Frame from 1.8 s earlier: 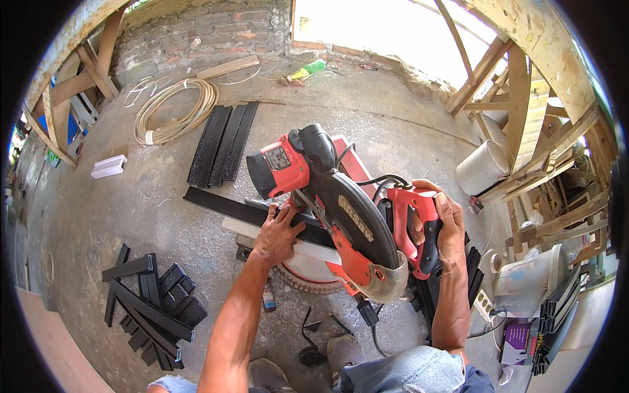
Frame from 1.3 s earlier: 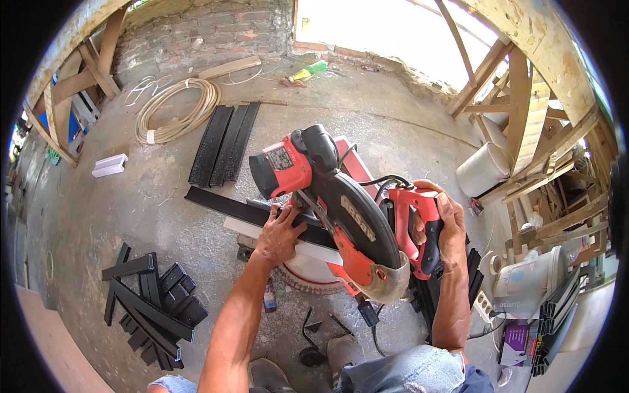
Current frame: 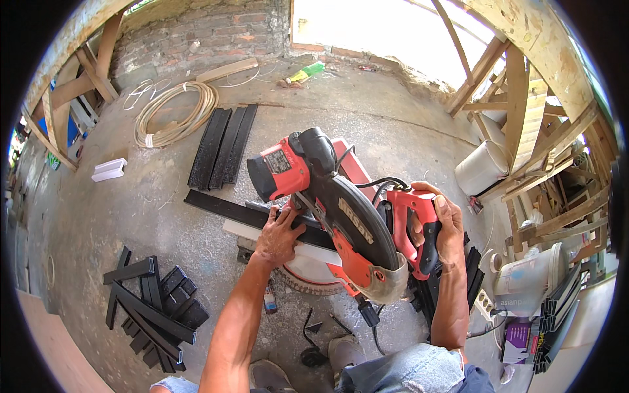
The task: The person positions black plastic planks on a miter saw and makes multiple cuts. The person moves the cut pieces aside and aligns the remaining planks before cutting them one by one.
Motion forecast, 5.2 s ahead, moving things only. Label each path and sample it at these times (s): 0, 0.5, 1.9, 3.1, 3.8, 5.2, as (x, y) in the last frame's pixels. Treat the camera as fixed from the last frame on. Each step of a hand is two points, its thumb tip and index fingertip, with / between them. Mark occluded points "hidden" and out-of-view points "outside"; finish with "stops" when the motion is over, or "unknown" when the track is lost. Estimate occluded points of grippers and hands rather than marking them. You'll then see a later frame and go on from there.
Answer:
red and black miter saw head: (341, 203) (341, 209) (348, 160) (337, 165) stops
smooth black plastic plank: (255, 218) (255, 219) (271, 221) (299, 231) (273, 228) (291, 230)
left hand: (296, 245)/(301, 229) (295, 244)/(301, 229) (286, 244)/(294, 229) (278, 245)/(286, 228) (223, 222)/(211, 210) (364, 307)/(378, 291)
right hand: (441, 194)/(414, 188) (442, 206)/(414, 197) (366, 77)/(359, 90) (341, 258)/(346, 256) (391, 300)/(389, 305) (365, 303)/(377, 292)

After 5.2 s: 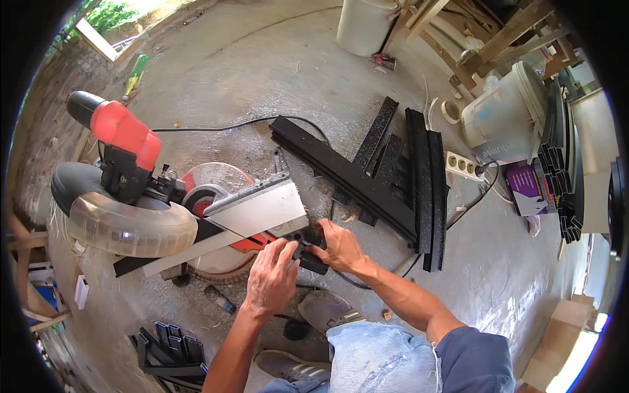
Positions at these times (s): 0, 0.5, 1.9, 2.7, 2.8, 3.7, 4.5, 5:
smooth black plastic plank: (167, 252) (167, 252) (168, 251) (163, 254) (160, 253) (111, 348) (127, 348) (154, 342)
small black triangular offcut: hidden hidden hidden (285, 134) (279, 128) (250, 148) stops
left hand: (296, 265)/(294, 243) (304, 202)/(300, 178) (133, 255)/(139, 260) (133, 264)/(134, 268) (130, 265)/(133, 266) (84, 355)/(79, 340) (100, 360)/(103, 333) (115, 350)/(122, 327)
right hand: (312, 246)/(318, 227) (304, 245)/(323, 246) (317, 207)/(303, 173) (301, 163)/(302, 157) (288, 148)/(287, 143) (223, 334)/(203, 285) (209, 329)/(190, 270) (221, 345)/(192, 295)

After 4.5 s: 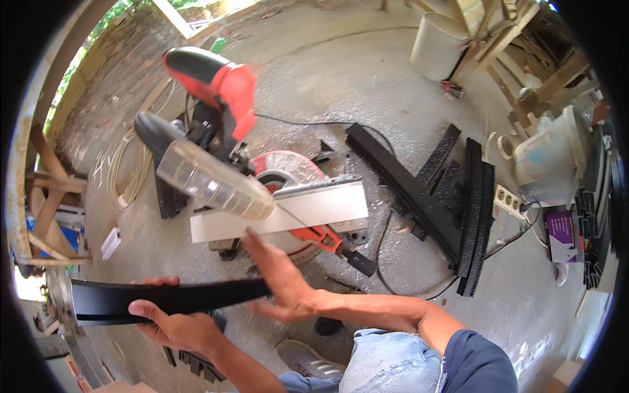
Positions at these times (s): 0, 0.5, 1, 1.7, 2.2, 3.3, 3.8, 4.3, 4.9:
smooth black plastic plank: (169, 299) (208, 298) (363, 259) (413, 181) (411, 176) (468, 138) (447, 103) (420, 115) (409, 127)
bundle of long black planks: (409, 191) (409, 191) (409, 191) (405, 188) (404, 184) (464, 143) (444, 108) (416, 119) (406, 134)
dusty black plank: (439, 157) (439, 157) (439, 157) (439, 157) (439, 157) (423, 156) (416, 122) (414, 117) (421, 113)
dusty black plank: (445, 187) (445, 187) (445, 187) (445, 187) (445, 187) (400, 154) (408, 117) stops
left hand: (128, 305)/(138, 281) (154, 298)/(166, 279) (215, 323)/(182, 275) (394, 257)/(390, 251) (413, 229)/(397, 204) (424, 205)/(417, 179) (417, 158)/(408, 137) (395, 161)/(395, 147) (396, 181)/(397, 168)
right hand: (252, 302)/(251, 242) (259, 320)/(249, 266) (399, 292)/(411, 257) (407, 201)/(423, 184) (405, 206)/(417, 175) (455, 158)/(475, 135) (432, 125)/(453, 104) (404, 117)/(423, 104) (396, 140)/(418, 126)

